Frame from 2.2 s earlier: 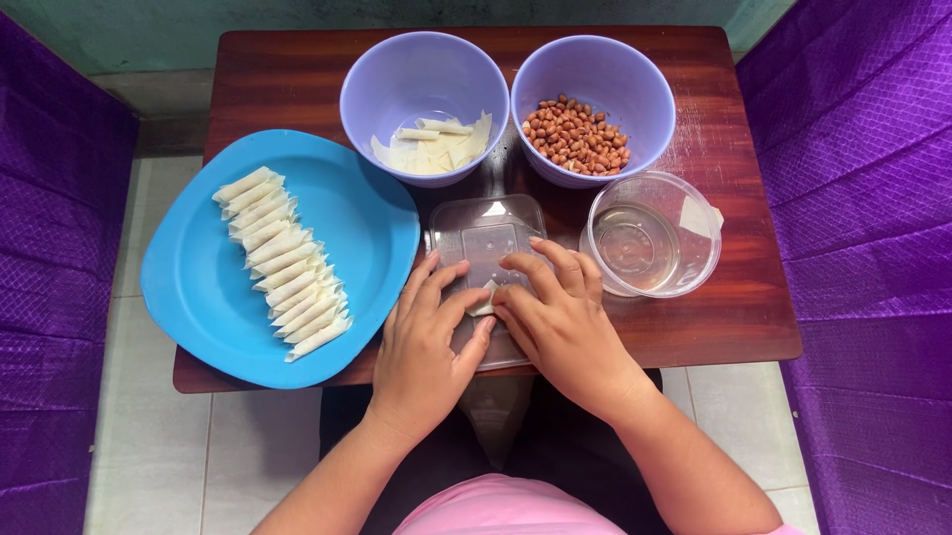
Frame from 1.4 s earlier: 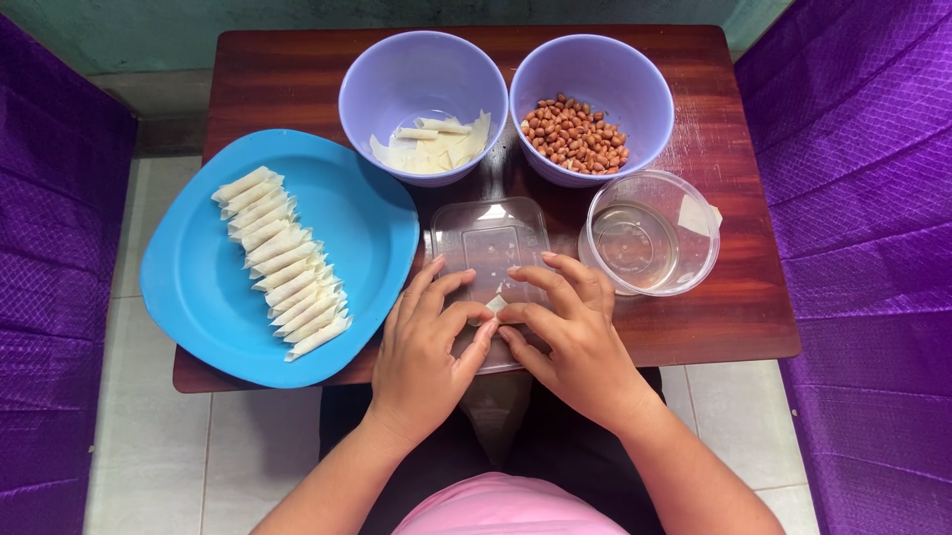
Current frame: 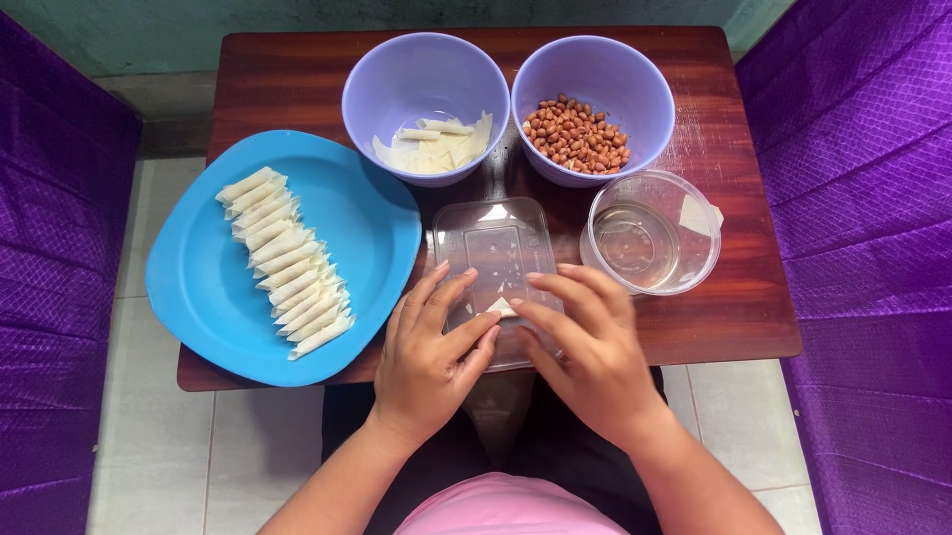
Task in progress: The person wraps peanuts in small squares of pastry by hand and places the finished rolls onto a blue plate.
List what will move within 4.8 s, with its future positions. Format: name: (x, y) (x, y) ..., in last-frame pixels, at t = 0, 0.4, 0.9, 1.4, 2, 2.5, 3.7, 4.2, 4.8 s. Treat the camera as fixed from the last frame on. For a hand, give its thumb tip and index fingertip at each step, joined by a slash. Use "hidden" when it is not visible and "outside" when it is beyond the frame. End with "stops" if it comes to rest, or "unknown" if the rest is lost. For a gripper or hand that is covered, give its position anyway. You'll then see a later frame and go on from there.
small white pastry roll: (501, 309) (508, 309) (503, 311) (495, 318) (490, 325) (489, 352) (507, 359) stops
left hand: (495, 328)/(496, 319) (491, 328)/(497, 317) (491, 328)/(497, 317) (490, 327)/(490, 313) (488, 350)/(477, 331) (503, 375)/(515, 361) (518, 368)/(527, 364) (511, 366)/(522, 362) (508, 369)/(506, 369)
right hand: (524, 330)/(513, 308) (619, 290)/(634, 292) (514, 322)/(509, 297) (511, 318)/(509, 313) (511, 330)/(514, 326) (507, 358)/(514, 354) (530, 364)/(529, 313) (518, 372)/(503, 349) (518, 373)/(506, 356)

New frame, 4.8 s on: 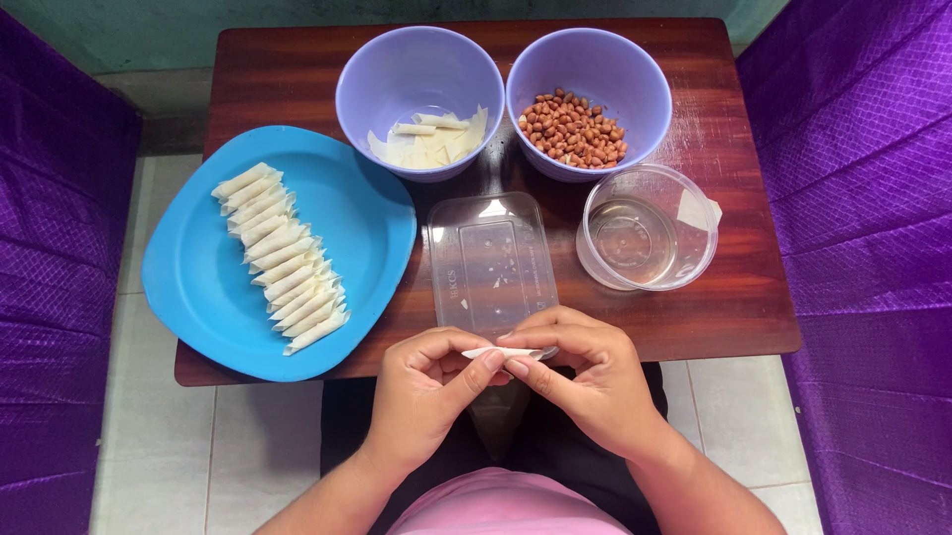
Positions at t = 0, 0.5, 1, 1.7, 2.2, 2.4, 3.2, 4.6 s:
small white pastry roll: (500, 352) (445, 358) (307, 311) (230, 185) (240, 183) stops
left hand: (502, 360)/(501, 360) (449, 372)/(442, 338) (299, 315)/(290, 291) (220, 203)/(222, 186) (228, 205)/(237, 192) (229, 205)/(237, 194) (195, 158)/(204, 159) (401, 107)/(404, 96)
right hand: (512, 363)/(500, 346) (457, 361)/(447, 352) (321, 313)/(326, 301) (246, 184)/(245, 185) (249, 190)/(258, 191) (249, 195)/(259, 187) (243, 85)/(241, 75) (441, 106)/(435, 103)

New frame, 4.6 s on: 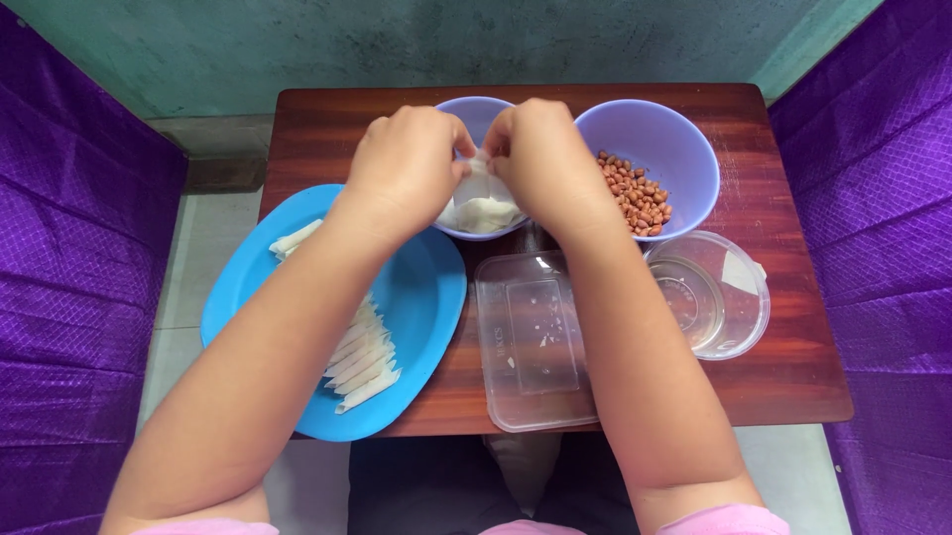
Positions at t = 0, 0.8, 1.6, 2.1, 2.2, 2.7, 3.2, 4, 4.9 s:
white pastry square: (479, 175) (493, 170) (487, 220) (558, 338) (563, 336) (555, 341) (547, 343) stops
left hand: (455, 167)/(458, 156) (479, 183)/(491, 161) (489, 212)/(499, 201) (534, 357)/(549, 337) (528, 367)/(544, 345) (548, 381)/(547, 357) (541, 385)/(543, 374) stops
right hand: (493, 166)/(487, 163) (511, 153)/(491, 136) (496, 211)/(490, 141) (556, 368)/(544, 339) (554, 405)/(548, 360) (565, 380)/(557, 369) (571, 381)/(551, 372) (560, 393)/(554, 374) (560, 398)/(560, 372)

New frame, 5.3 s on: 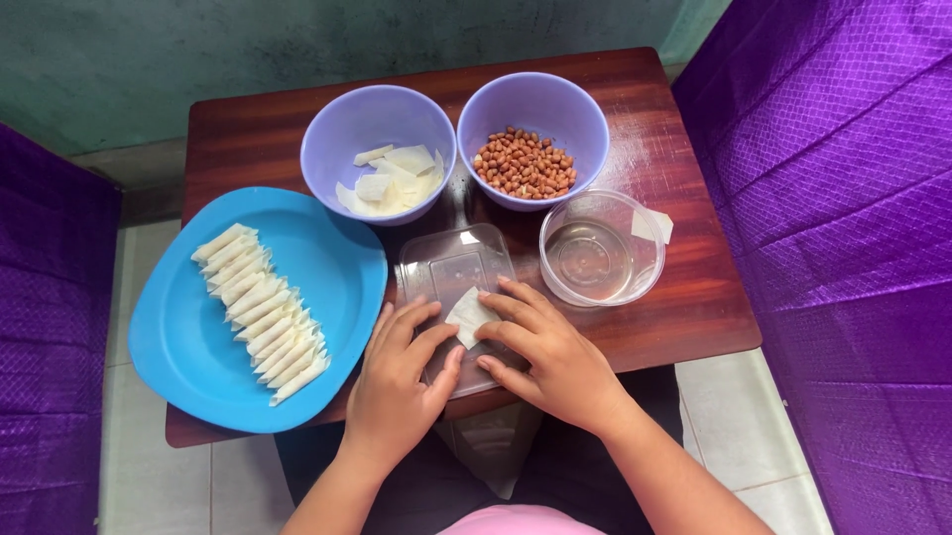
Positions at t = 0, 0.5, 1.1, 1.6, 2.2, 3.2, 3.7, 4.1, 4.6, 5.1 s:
white pastry square: (470, 315) (470, 319) (480, 312) (488, 302) (470, 298) (462, 281) stops
left hand: (457, 350)/(455, 327) (457, 362)/(454, 328) (465, 362)/(461, 325) (476, 394)/(478, 319) (479, 383)/(458, 298) (475, 361)/(479, 314) (479, 360)/(479, 317) (501, 191)/(493, 180) (482, 180)/(487, 187) (485, 183)/(489, 182)
right hand: (481, 361)/(479, 340) (473, 369)/(473, 343) (498, 371)/(481, 349) (490, 356)/(480, 341) (479, 370)/(474, 345) (485, 357)/(474, 309) (509, 348)/(485, 317) (538, 179)/(529, 167) (519, 191)/(509, 184) (515, 187)/(506, 182)

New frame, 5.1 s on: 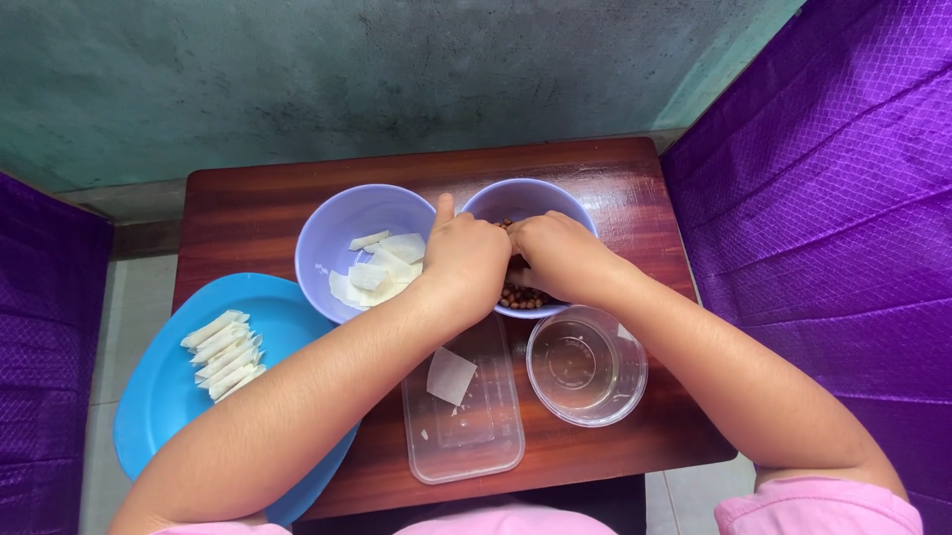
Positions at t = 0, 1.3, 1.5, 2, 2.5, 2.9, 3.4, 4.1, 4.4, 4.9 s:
white pastry square: (451, 376) (458, 394) (455, 407) (458, 406) (458, 401) (458, 400) (459, 401) (464, 405) stops
left hand: (481, 265)/(486, 263) (461, 448)/(466, 421) (457, 448)/(458, 427) (456, 446)/(457, 427) (457, 448)/(462, 415) (458, 445)/(464, 413) (461, 445)/(465, 414) (458, 442)/(463, 425) (462, 442)/(463, 425) (462, 431)/(462, 425)
right hand: (511, 273)/(502, 266) (476, 426)/(473, 415) (475, 424)/(472, 414) (467, 437)/(466, 431) (466, 443)/(462, 434) (468, 441)/(465, 433) (470, 441)/(463, 430) (470, 445)/(473, 439) (475, 437)/(473, 431) (479, 437)/(477, 429)

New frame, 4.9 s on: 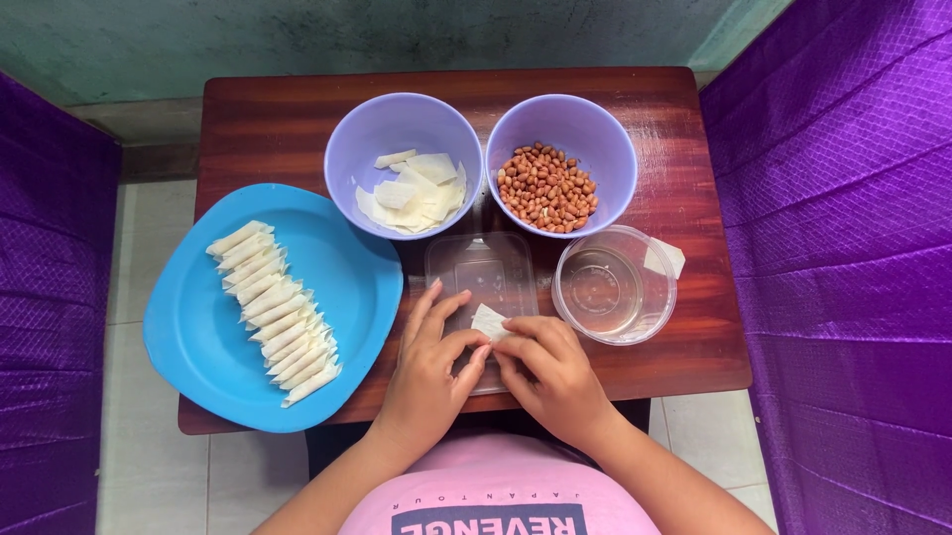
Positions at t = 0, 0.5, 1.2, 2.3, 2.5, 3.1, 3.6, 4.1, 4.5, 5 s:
white pastry square: (489, 324) (486, 322) (488, 323) (485, 323) (486, 325) (488, 326) (488, 325) (483, 326) (474, 335) (477, 333)
left hand: (484, 349)/(485, 343) (485, 348)/(485, 340) (472, 351)/(486, 326) (478, 356)/(481, 347) (477, 358)/(478, 350) (478, 354)/(479, 346) (477, 351)/(478, 345) (476, 352)/(476, 334) stops

